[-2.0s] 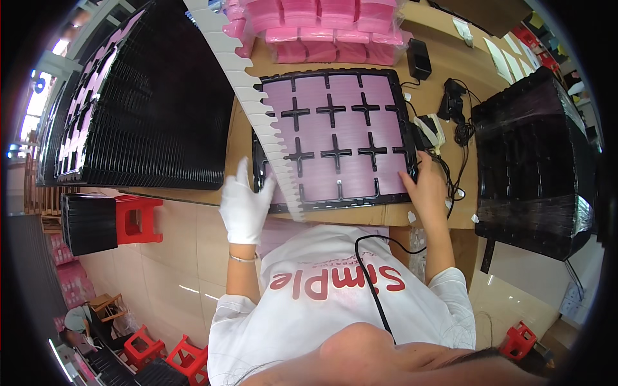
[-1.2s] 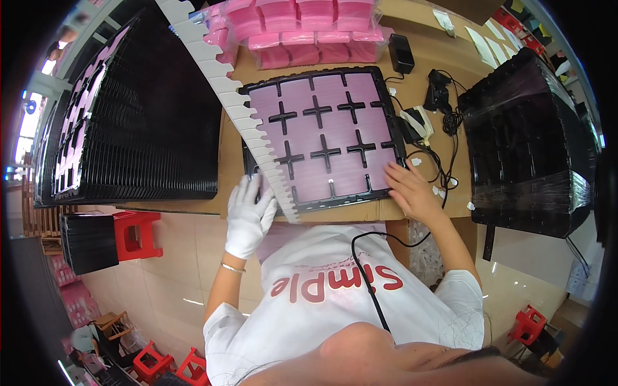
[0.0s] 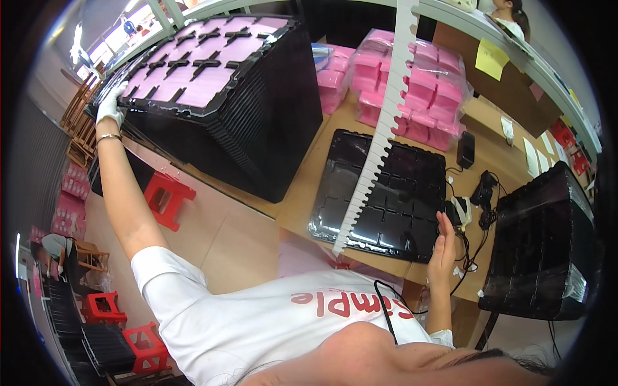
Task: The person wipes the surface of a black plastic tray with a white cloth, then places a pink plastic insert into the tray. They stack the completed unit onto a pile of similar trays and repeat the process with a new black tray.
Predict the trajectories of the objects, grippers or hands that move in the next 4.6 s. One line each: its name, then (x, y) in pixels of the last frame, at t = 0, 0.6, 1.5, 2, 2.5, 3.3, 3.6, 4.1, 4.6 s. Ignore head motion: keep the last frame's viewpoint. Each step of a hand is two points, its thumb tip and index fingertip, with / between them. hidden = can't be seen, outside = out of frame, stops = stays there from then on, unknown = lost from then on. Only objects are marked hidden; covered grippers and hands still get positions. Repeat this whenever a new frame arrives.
black plastic tray with pink insert: (198, 62) (201, 77) stops
long white strip of adhesive tabs: (384, 130) (384, 130) (314, 146) (325, 135) (330, 135) (327, 144) (306, 143) (322, 143) (315, 144)
left hand: (124, 82)/(125, 80) (220, 98)/(225, 80) (326, 204)/(324, 208) (323, 198)/(321, 200) (325, 198)/(322, 203) (309, 205)/(307, 204) (302, 201)/(300, 206) (306, 205)/(304, 207) (303, 213)/(304, 206)
right hand: (442, 234)/(444, 214) (429, 229)/(427, 209) (348, 233)/(348, 231) (347, 148)/(349, 146) (349, 149)/(351, 147) (329, 226)/(330, 223) (331, 220)/(334, 217) (334, 228)/(338, 222) (336, 230)/(337, 225)

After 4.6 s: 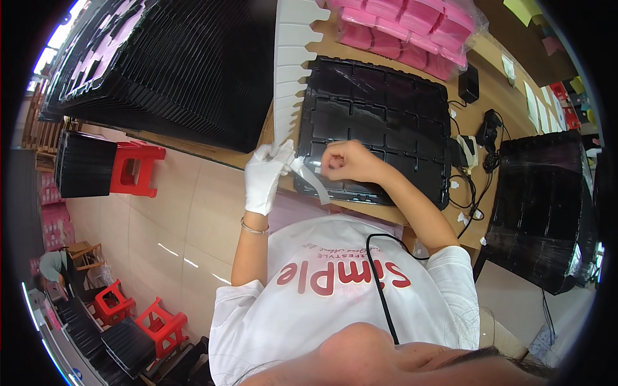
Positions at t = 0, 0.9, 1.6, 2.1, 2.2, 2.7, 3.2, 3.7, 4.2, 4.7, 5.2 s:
long white strip of adhesive tabs: (290, 72) (331, 81) (325, 54) (325, 50) (326, 50) (359, 70) (352, 58) (349, 62) (365, 52) (328, 23) (367, 17)
small white adhesive tab: hidden hidden hidden hidden hidden (359, 163) (414, 188) (423, 187) hidden hidden hidden
left hand: (285, 159)/(285, 150) (296, 152)/(296, 151) (326, 150)/(327, 137) (325, 152)/(324, 137) (325, 152)/(325, 137) (355, 155)/(351, 149) (365, 157)/(360, 165) (365, 163)/(362, 172) (360, 161)/(356, 165) (333, 187)/(326, 186) (314, 180)/(322, 188)
right hand: (328, 175)/(328, 169) (344, 150)/(337, 147) (425, 90)/(428, 89) (424, 93)/(430, 94) (424, 97)/(428, 99) (364, 165)/(363, 163) (419, 189)/(421, 188) (427, 185)/(432, 186) (447, 266)/(448, 264) (456, 63)/(456, 53) (419, 4)/(420, 2)

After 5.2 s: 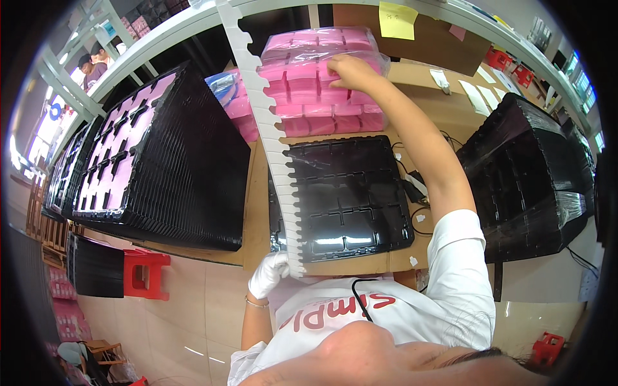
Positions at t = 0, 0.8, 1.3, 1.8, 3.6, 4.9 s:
black plastic tray: (338, 196) (338, 196) (338, 196) (338, 196) (339, 198) (113, 150)
pink slotted insert sheet: (314, 63) (323, 110) (338, 183) (339, 197) (338, 194) (114, 145)
long white strip of adhesive tabs: (268, 135) (274, 171) stops
left hand: (290, 259)/(301, 264) (260, 129)/(265, 129) (280, 233)/(277, 235) (285, 236)/(268, 229) (278, 229)/(261, 220) (142, 171)/(138, 146)
right hand: (333, 75)/(334, 72) (373, 129)/(378, 121) (393, 216)/(399, 205) (397, 221)/(408, 203) (409, 230)/(413, 210) (378, 237)/(375, 208)

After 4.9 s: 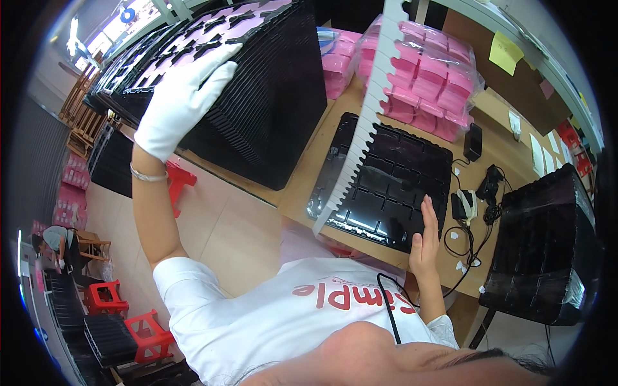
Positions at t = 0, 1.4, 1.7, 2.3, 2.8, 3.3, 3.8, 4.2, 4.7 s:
black plastic tray: (205, 43) (188, 62) stops
pink slotted insert sheet: (205, 41) (188, 62) stops
long white strip of adhesive tabs: (370, 111) (322, 115) (322, 111) (326, 112) (355, 127) (269, 148) (347, 139) (311, 137) (304, 122)
left hand: (230, 72)/(233, 50) (318, 177)/(318, 181) (320, 181)/(319, 187) (322, 178)/(320, 185) (329, 179)/(326, 176) (302, 222)/(300, 228) (310, 208)/(310, 213) (310, 204)/(309, 210) (331, 191)/(331, 197)
right hand: (417, 231)/(425, 203) (355, 145)/(357, 143) (357, 130)/(360, 129) (343, 179)/(340, 178) (335, 199)/(337, 197) (320, 246)/(321, 243) (336, 201)/(338, 197) (341, 208)/(339, 208) (344, 220)/(347, 217)

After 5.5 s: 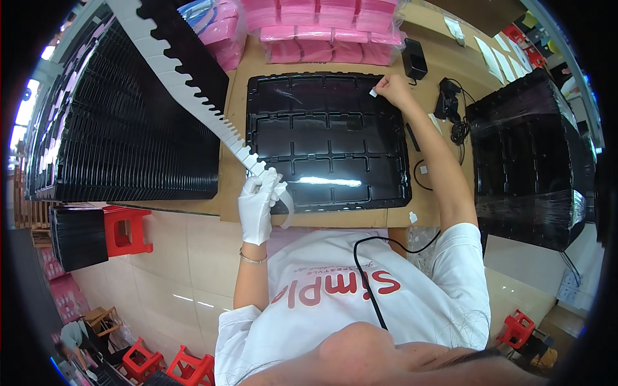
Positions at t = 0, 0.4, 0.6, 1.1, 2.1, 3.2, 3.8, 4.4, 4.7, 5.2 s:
pink slotted insert sheet: hidden hidden hidden hidden hidden outside (317, 34) (325, 131) (325, 136) (327, 136)
long white strip of adhesive tabs: (183, 95) (224, 94) (238, 104) (256, 102) (213, 100) (230, 89) stops
left hand: (271, 175)/(274, 173) (281, 176)/(282, 176) (301, 175)/(300, 178) (308, 174)/(306, 180) (282, 206)/(279, 204) (202, 218)/(237, 226) (235, 59)/(241, 59) (259, 177)/(255, 171) (268, 173)/(249, 164) (288, 107)/(275, 89)
right hand: (375, 89)/(380, 89) (369, 136)/(367, 133) (330, 182)/(324, 179) (374, 188)/(376, 185) (440, 260)/(442, 246) outside (387, 65)/(387, 66) (390, 179)/(402, 165) (391, 180)/(404, 163) (361, 98)/(370, 83)

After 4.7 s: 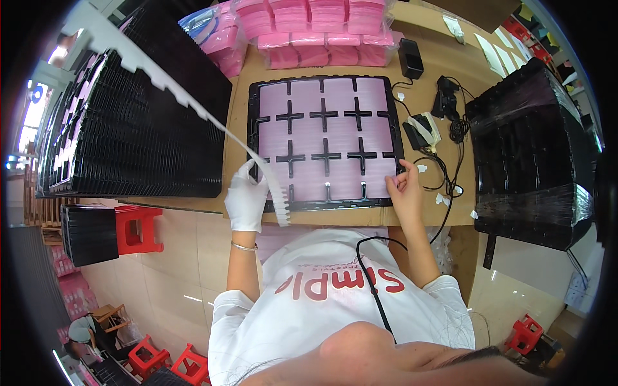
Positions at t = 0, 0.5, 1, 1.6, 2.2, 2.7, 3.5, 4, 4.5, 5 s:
black plastic tray: (325, 141) (325, 141) (325, 145) (264, 117) (91, 94) (60, 140) stops
pink slotted insert sheet: (324, 139) (326, 138) (325, 143) (266, 114) (90, 92) (59, 140) stops
long white strip of adhesive tabs: (198, 108) (198, 108) (198, 108) (198, 108) (198, 108) (198, 108) (198, 108) (198, 108) (175, 154) (203, 138)
left hand: (269, 174)/(251, 166) (288, 111)/(276, 95) (262, 193)/(253, 173) (164, 145)/(136, 117) (44, 162)/(45, 156) (94, 158)/(90, 126) (90, 122)/(86, 96) (280, 203)/(261, 170) (228, 166)/(235, 169) (238, 170)/(238, 166)
right hand: (388, 180)/(401, 163) (358, 101)/(367, 86) (394, 201)/(392, 187) (417, 190)/(420, 155) (398, 181)/(397, 155) (385, 181)/(383, 154) (356, 173)/(338, 166) (313, 201)/(311, 191) (288, 206)/(287, 200) (281, 197)/(282, 192)

